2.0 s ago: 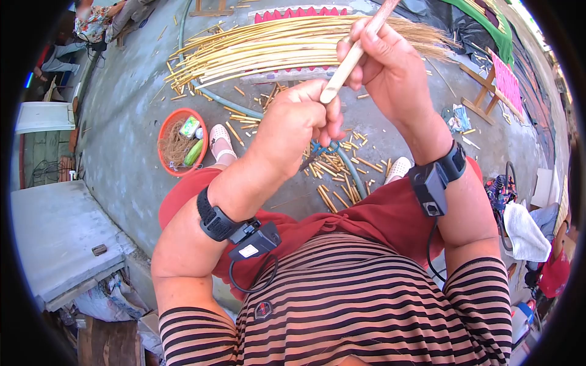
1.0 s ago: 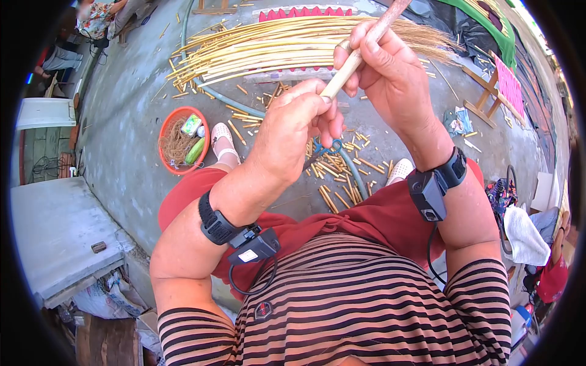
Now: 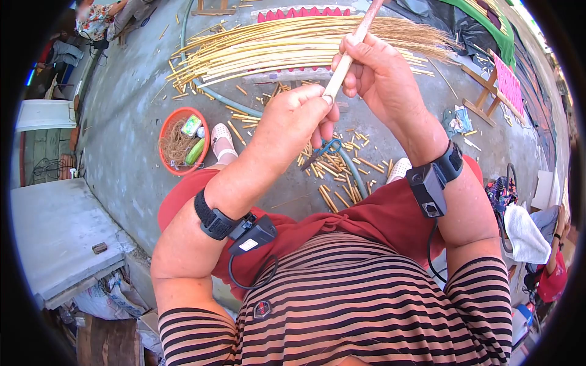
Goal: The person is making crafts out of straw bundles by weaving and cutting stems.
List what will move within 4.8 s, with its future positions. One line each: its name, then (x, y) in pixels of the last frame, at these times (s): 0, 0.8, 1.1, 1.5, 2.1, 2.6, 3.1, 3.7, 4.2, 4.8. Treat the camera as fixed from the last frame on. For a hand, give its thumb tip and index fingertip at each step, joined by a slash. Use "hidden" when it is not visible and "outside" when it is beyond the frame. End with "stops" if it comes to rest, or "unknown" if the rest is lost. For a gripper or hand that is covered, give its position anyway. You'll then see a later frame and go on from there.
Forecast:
pale straw stalk with reddish section: (352, 50) (360, 48) (357, 48) (357, 49) (364, 50) (357, 50) (361, 51) (353, 53) (369, 48) (330, 40)
left hand: (326, 99)/(335, 118) (319, 88)/(335, 99) (333, 93)/(340, 108) (329, 95)/(334, 110) (323, 98)/(341, 99) (323, 97)/(336, 109) (320, 109)/(341, 108) (320, 98)/(324, 114) (309, 102)/(313, 105) (291, 40)/(304, 26)
right hand: (352, 37)/(343, 47) (360, 37)/(350, 44) (355, 38)/(345, 46) (355, 39)/(347, 48) (367, 36)/(355, 46) (359, 40)/(348, 50) (366, 34)/(354, 44) (352, 41)/(343, 49) (376, 31)/(365, 35) (337, 53)/(316, 57)

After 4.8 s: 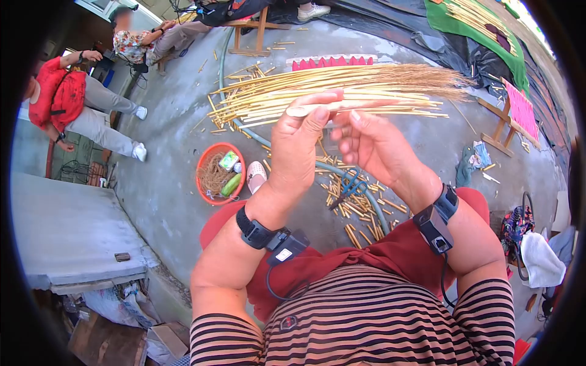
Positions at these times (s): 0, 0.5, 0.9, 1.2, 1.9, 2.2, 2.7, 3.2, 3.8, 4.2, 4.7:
pale straw stalk with reddish section: (353, 104) (336, 114) (324, 114) (316, 137) (209, 153) (241, 80) (193, 202) (245, 190) (264, 172) (278, 163) (536, 134)
left hand: (324, 108)/(333, 93) (302, 94)/(305, 88) (274, 92)/(281, 86) (263, 133)/(277, 125) (181, 131)/(203, 122) (266, 119)/(282, 119) (226, 223)/(231, 217) (265, 224)/(262, 214) (267, 217)/(261, 209) (274, 216)/(272, 212) (225, 170)/(225, 165)
right hand: (358, 114)/(343, 116) (351, 140)/(352, 127) (349, 139)/(346, 140) (345, 155)/(345, 177) (358, 174)/(364, 173) (328, 172)/(335, 182) (320, 186)/(328, 186) (311, 197)/(311, 194) (365, 261)/(360, 253) (535, 245)/(538, 278) unknown

